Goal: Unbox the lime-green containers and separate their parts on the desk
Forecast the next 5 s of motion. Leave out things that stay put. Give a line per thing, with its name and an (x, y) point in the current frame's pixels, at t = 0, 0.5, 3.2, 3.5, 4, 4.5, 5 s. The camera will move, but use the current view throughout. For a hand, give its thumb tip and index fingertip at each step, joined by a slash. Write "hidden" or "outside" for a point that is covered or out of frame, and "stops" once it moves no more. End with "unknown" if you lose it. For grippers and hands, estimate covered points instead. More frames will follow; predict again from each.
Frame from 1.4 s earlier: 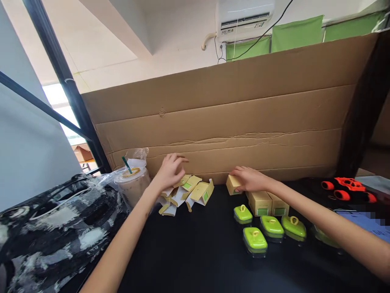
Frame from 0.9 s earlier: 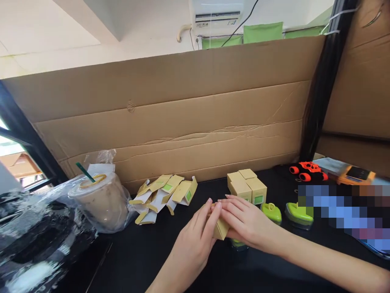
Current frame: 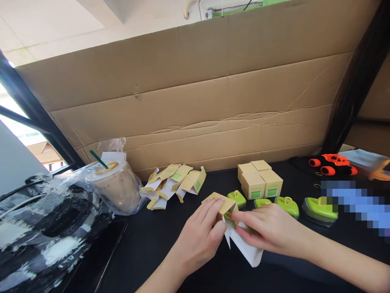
small tan cardboard box with green label: (222, 209) (224, 210) (164, 175) stops
small tan cardboard box with green label: (253, 185) (253, 185) (252, 186) (252, 184) (234, 184) (212, 198) (218, 204)
lime-green container with loop handle: (229, 216) (232, 218) (228, 234) stops
left hand: (217, 225)/(225, 228) (219, 227)/(227, 230) (161, 157)/(160, 155) (192, 187)/(194, 173) (236, 216)/(224, 173) (209, 213)/(213, 186) (217, 215)/(222, 211)
right hand: (240, 227)/(234, 220) (243, 216)/(236, 217) (255, 188)/(247, 173) (255, 188)/(249, 178) (243, 193)/(240, 175) (225, 228)/(240, 218) (231, 205)/(232, 203)

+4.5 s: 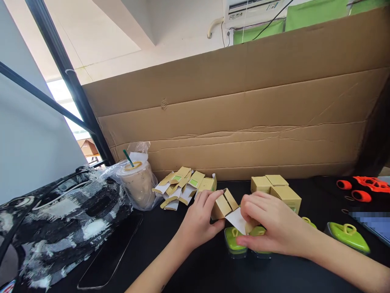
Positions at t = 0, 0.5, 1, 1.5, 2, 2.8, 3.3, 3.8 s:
small tan cardboard box with green label: (223, 205) (228, 212) (230, 214) (220, 207) (205, 201) (220, 206) (218, 203) (192, 179)
small lime-green container: hidden (230, 209) (230, 208) (242, 192) (231, 209) (246, 218) stops
clear plastic container part with yellow dot: hidden hidden hidden (237, 200) (230, 216) hidden hidden (228, 204)
left hand: (219, 219)/(225, 193) (227, 221)/(232, 217) (227, 222)/(234, 214) (213, 214)/(221, 194) (192, 206)/(206, 192) (212, 213)/(222, 194) (207, 206)/(221, 195) (186, 187)/(188, 169)
right hand: (234, 233)/(249, 227) (241, 213)/(242, 212) (238, 211)/(236, 212) (248, 181)/(246, 184) (231, 198)/(233, 203) (243, 200)/(238, 196) (225, 229)/(225, 214) (225, 200)/(227, 205)

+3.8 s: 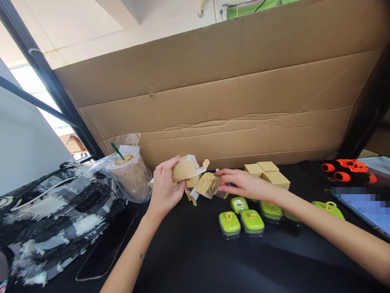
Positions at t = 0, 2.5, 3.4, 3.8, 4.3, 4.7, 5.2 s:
small tan cardboard box with green label: (185, 169) (171, 165) (187, 165) stops
small tan cardboard box with green label: (253, 170) (252, 175) (212, 197) (210, 203) (216, 206) (217, 209) (214, 207)
clear plastic container part with yellow dot: (222, 192) (223, 204) stops
left hand: (180, 178)/(181, 160) (175, 153)/(172, 150) (214, 210)/(210, 181) (204, 212)/(212, 192) (206, 215)/(216, 196) (208, 216)/(218, 206) (216, 222)/(209, 185)
right hand: (219, 188)/(221, 192) (251, 174)/(245, 166) (220, 212)/(218, 186) (224, 207)/(218, 201) (233, 203)/(228, 200) (228, 209)/(224, 208) (233, 177)/(234, 184)

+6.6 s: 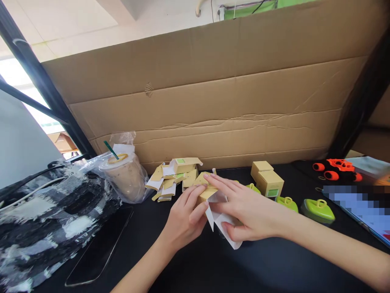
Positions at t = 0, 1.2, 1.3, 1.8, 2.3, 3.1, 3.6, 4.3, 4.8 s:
small tan cardboard box with green label: (211, 198) (195, 190) (193, 188) (197, 190) (200, 190) (196, 195) (171, 148) (168, 162) (168, 162)
small tan cardboard box with green label: (270, 184) (270, 184) (270, 184) (270, 184) (270, 184) (270, 184) (272, 185) (273, 185) (240, 192)
left hand: (202, 208)/(212, 207) (196, 187)/(201, 182) (196, 187)/(202, 183) (199, 189)/(207, 187) (200, 190)/(208, 190) (192, 183)/(204, 187) (175, 147)/(161, 145) (169, 144)/(170, 141) (236, 225)/(223, 184)
right hand: (224, 226)/(212, 210) (229, 187)/(216, 176) (219, 207)/(203, 205) (219, 210)/(201, 208) (220, 217)/(207, 218) (215, 257)/(209, 255) (240, 179)/(232, 177) (269, 180)/(264, 171) (260, 193)/(236, 179)

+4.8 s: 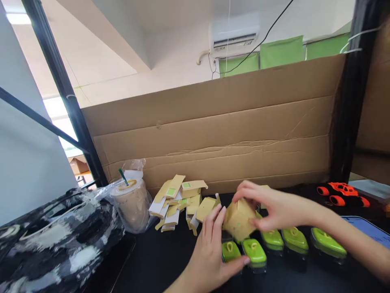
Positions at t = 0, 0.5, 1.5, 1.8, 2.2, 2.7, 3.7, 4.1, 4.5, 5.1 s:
small tan cardboard box with green label: (240, 220) (211, 228) (207, 222) (207, 219) (206, 220) (199, 212) (193, 213) (193, 218) (177, 250) (161, 245)
small tan cardboard box with green label: (261, 197) (261, 197) (261, 197) (261, 197) (261, 197) (261, 197) (261, 197) (261, 197) (261, 197) (263, 184)
lime-green container with loop handle: hidden hidden (214, 232) (217, 225) (215, 223) (263, 199) (273, 220) stops
left hand: (242, 259)/(225, 212) (214, 242)/(210, 211) (211, 245)/(214, 242) (206, 236)/(216, 235) (199, 226)/(208, 226) (204, 224)/(192, 205) (198, 213)/(203, 210) (196, 211)/(202, 211) (183, 249)/(177, 223) (179, 234)/(182, 215)
right hand: (261, 222)/(236, 207) (227, 232)/(226, 218) (224, 229)/(217, 229) (224, 226)/(222, 229) (224, 232)/(225, 238) (266, 200)/(275, 200) (214, 233)/(201, 227) (226, 285)/(215, 284) (255, 190)/(250, 187) (266, 191)/(261, 179)

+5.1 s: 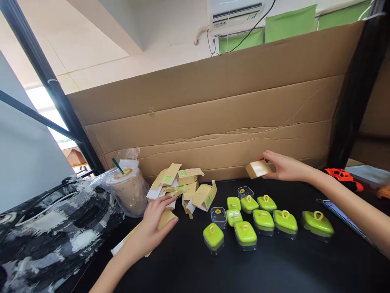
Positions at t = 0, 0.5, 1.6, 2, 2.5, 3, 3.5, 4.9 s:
small tan cardboard box with green label: (155, 228) (147, 233) stops
small tan cardboard box with green label: (258, 169) (226, 209) (211, 214) (209, 211) (208, 206) (208, 206) (209, 207) (204, 200)
left hand: (174, 217)/(177, 200) (228, 223)/(226, 186) (214, 225)/(213, 196) (207, 220)/(211, 201) (207, 218)/(210, 210) (206, 217)/(211, 207) (206, 216)/(209, 212) (206, 213)/(215, 204)
right hand: (261, 177)/(257, 165) (238, 217)/(227, 200) (230, 216)/(218, 202) (221, 215)/(216, 204) (232, 215)/(221, 214) (229, 211)/(222, 212) (228, 212)/(222, 218) (223, 220)/(214, 219)

